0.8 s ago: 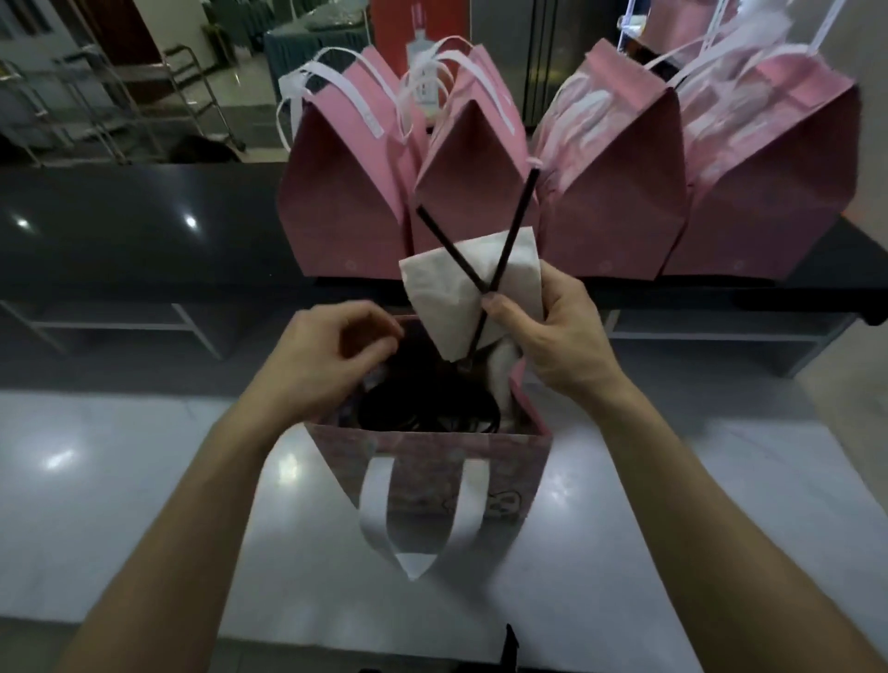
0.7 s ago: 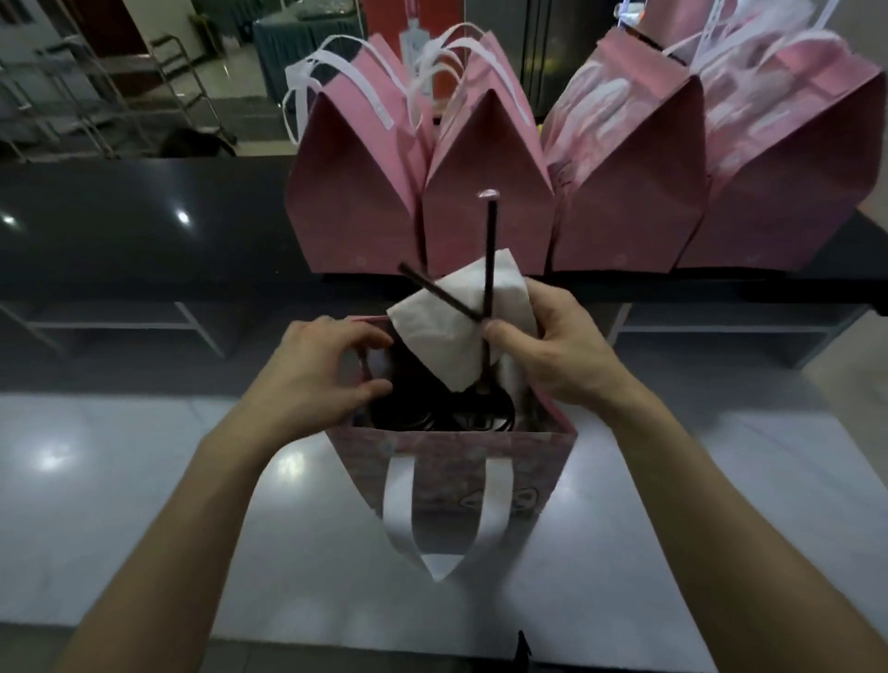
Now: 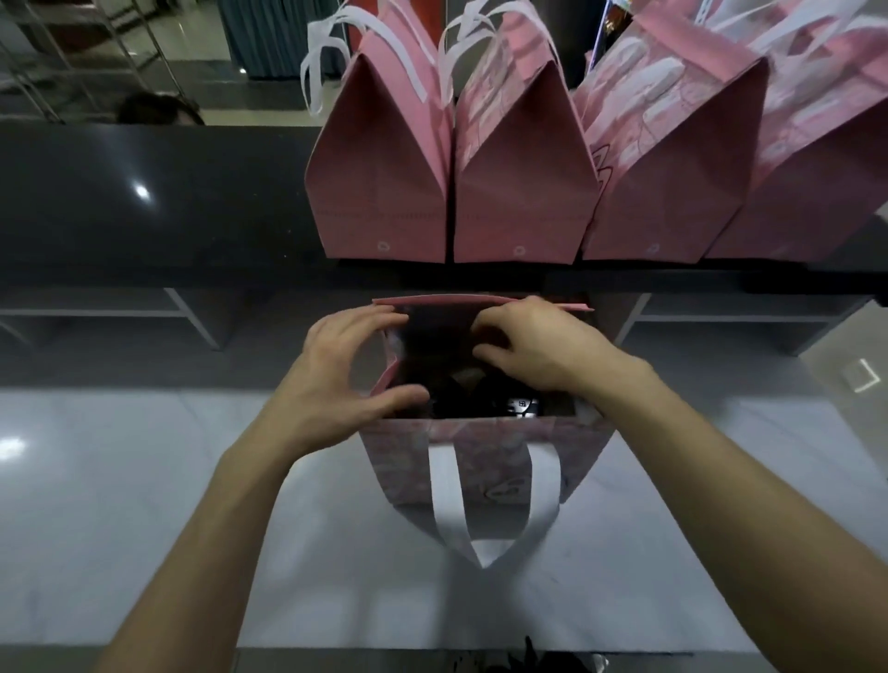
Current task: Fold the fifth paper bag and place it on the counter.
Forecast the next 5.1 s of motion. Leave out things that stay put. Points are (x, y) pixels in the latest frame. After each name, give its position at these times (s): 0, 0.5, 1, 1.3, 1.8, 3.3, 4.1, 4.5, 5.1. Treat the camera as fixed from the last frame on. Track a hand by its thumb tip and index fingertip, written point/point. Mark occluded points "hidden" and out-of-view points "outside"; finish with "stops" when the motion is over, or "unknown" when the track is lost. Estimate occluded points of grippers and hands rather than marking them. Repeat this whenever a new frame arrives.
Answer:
pink paper bag with white handles: (483, 423) (485, 441) (485, 411) (486, 414) (486, 417) (477, 433) (484, 432) (480, 435) (471, 492)
left hand: (428, 391)/(404, 311) (388, 470)/(374, 311) (411, 412)/(410, 328) (412, 421)/(415, 329) (411, 370)/(402, 339) (468, 376)/(467, 372) (392, 363)/(391, 362) (393, 362)/(392, 360) (348, 365)/(347, 335)
right hand: (479, 346)/(475, 333) (595, 456)/(598, 351) (558, 399)/(582, 278) (568, 397)/(564, 319) (564, 379)/(573, 342) (501, 377)/(518, 385) (567, 385)/(579, 387) (570, 387)/(572, 390) (488, 477)/(507, 486)

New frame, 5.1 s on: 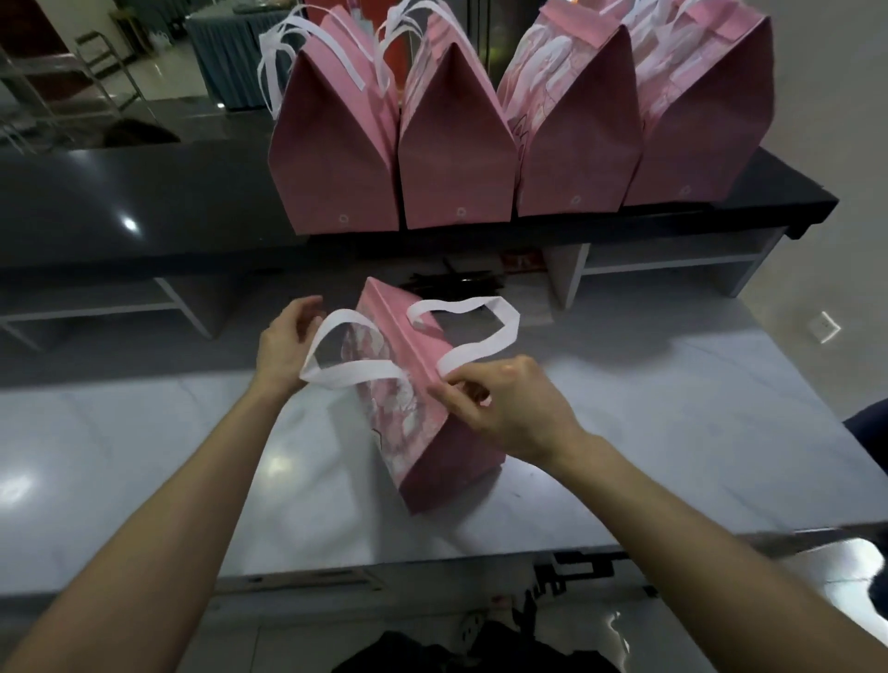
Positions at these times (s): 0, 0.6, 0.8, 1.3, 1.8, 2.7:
pink paper bag with white handles: (423, 400) (406, 407) (400, 413) (147, 357) (109, 177) (227, 156)
left hand: (322, 327)/(320, 303) (407, 517)/(346, 413) (395, 515)/(347, 410) (163, 475)/(80, 357) (137, 290)/(73, 176) (223, 216)/(173, 136)
right hand: (434, 381)/(456, 397) (432, 513)/(464, 387) (410, 512)/(449, 393) (162, 491)/(205, 337) (131, 269)/(154, 139) (291, 353)/(320, 321)

